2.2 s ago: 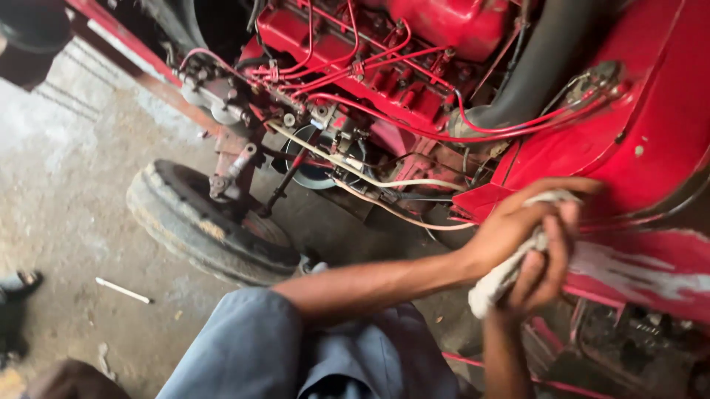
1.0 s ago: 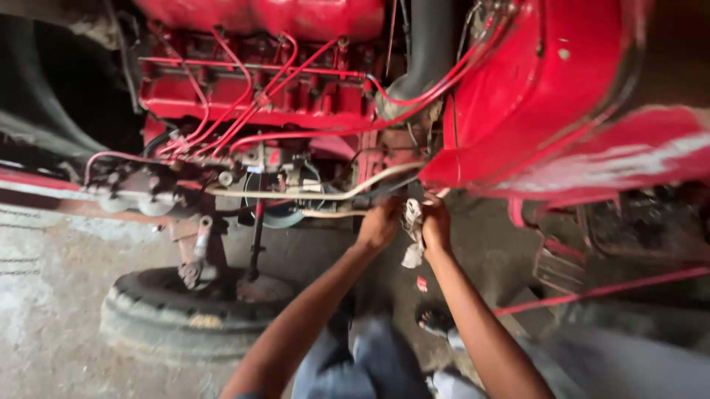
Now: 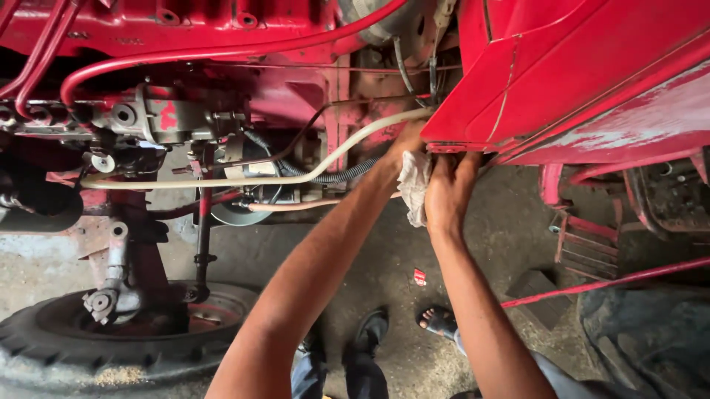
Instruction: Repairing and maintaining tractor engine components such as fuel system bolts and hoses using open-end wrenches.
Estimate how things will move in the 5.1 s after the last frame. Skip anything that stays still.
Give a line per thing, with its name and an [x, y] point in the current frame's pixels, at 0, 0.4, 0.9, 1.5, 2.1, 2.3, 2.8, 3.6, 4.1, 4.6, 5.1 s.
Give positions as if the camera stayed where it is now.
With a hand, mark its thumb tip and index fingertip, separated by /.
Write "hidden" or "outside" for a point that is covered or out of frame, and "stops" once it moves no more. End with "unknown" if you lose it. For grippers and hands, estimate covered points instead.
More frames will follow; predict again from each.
dirty white cloth rag: [414, 186] [418, 188] [426, 183] [423, 185] [280, 288] [101, 380] outside outside outside hidden hidden
left hand: [446, 128]/[447, 126] [447, 125]/[455, 121] [476, 123]/[473, 109] [474, 136]/[488, 138] [312, 252]/[298, 235] [156, 279]/[147, 270] outside [3, 182]/outside [1, 223]/[13, 201] unknown
right hand: [440, 145]/[459, 124] [442, 152]/[459, 131] [459, 154]/[469, 139] [457, 162]/[477, 141] [325, 261]/[309, 242] [234, 325]/[222, 318] [43, 155]/[80, 118] [104, 145]/[109, 127] [37, 307]/[57, 298] unknown

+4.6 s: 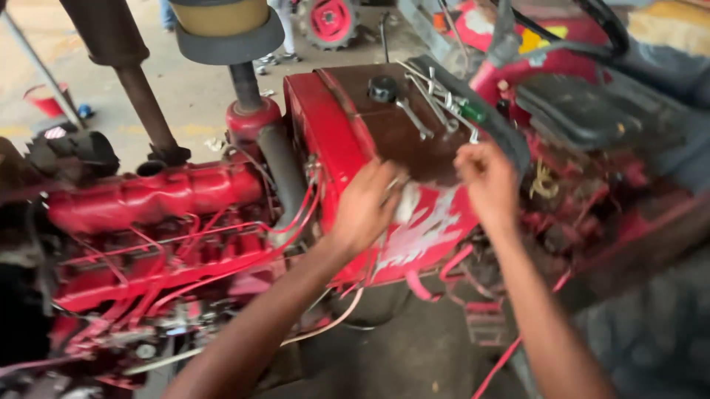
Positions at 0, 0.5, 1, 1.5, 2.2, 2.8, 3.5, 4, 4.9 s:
dirty white cloth rag: [406, 202] [441, 154] [422, 163] outside outside outside outside outside outside
long silver ring wrench: [455, 113] [446, 108] [442, 102] [272, 378] outside outside outside outside outside
left hand: [393, 191]/[396, 176] [427, 155]/[428, 138] [415, 150]/[411, 139] outside outside outside outside outside [48, 396]/[54, 395]
right hand: [454, 164]/[456, 159] [456, 111]/[454, 108] [445, 131]/[437, 129] [260, 395]/outside outside outside outside outside outside

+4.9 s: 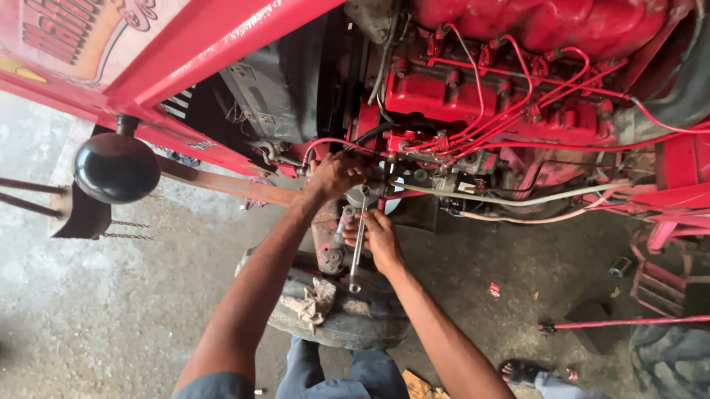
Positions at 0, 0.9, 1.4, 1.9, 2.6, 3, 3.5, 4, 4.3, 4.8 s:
long silver ring wrench: [359, 239] [391, 198] [388, 192] [364, 208] [347, 214] [395, 227] [406, 188] [507, 45] [504, 31] [498, 38]
left hand: [368, 176]/[363, 174] [367, 176]/[358, 177] [366, 176]/[358, 176] [364, 175]/[357, 171] [366, 172]/[356, 174] [367, 178]/[362, 178] [358, 177]/[356, 168] [364, 187]/[368, 175] [363, 184]/[368, 175] [371, 197]/[371, 174]
right hand: [365, 213]/[356, 216] [388, 199]/[386, 202] [379, 191]/[378, 192] [362, 199]/[357, 195] [365, 198]/[359, 200] [379, 200]/[377, 205] [395, 184]/[399, 185] [506, 53]/[493, 46] [501, 35]/[496, 29] [482, 44]/[485, 28]

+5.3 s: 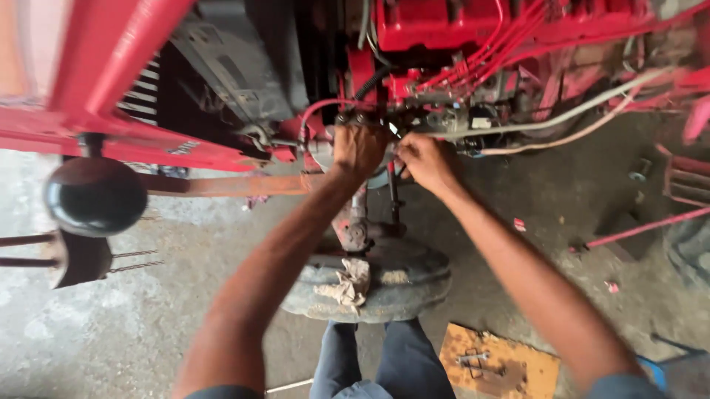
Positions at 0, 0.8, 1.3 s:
right hand: [398, 152]/[398, 154] [386, 143]/[368, 131] [383, 145]/[366, 135]

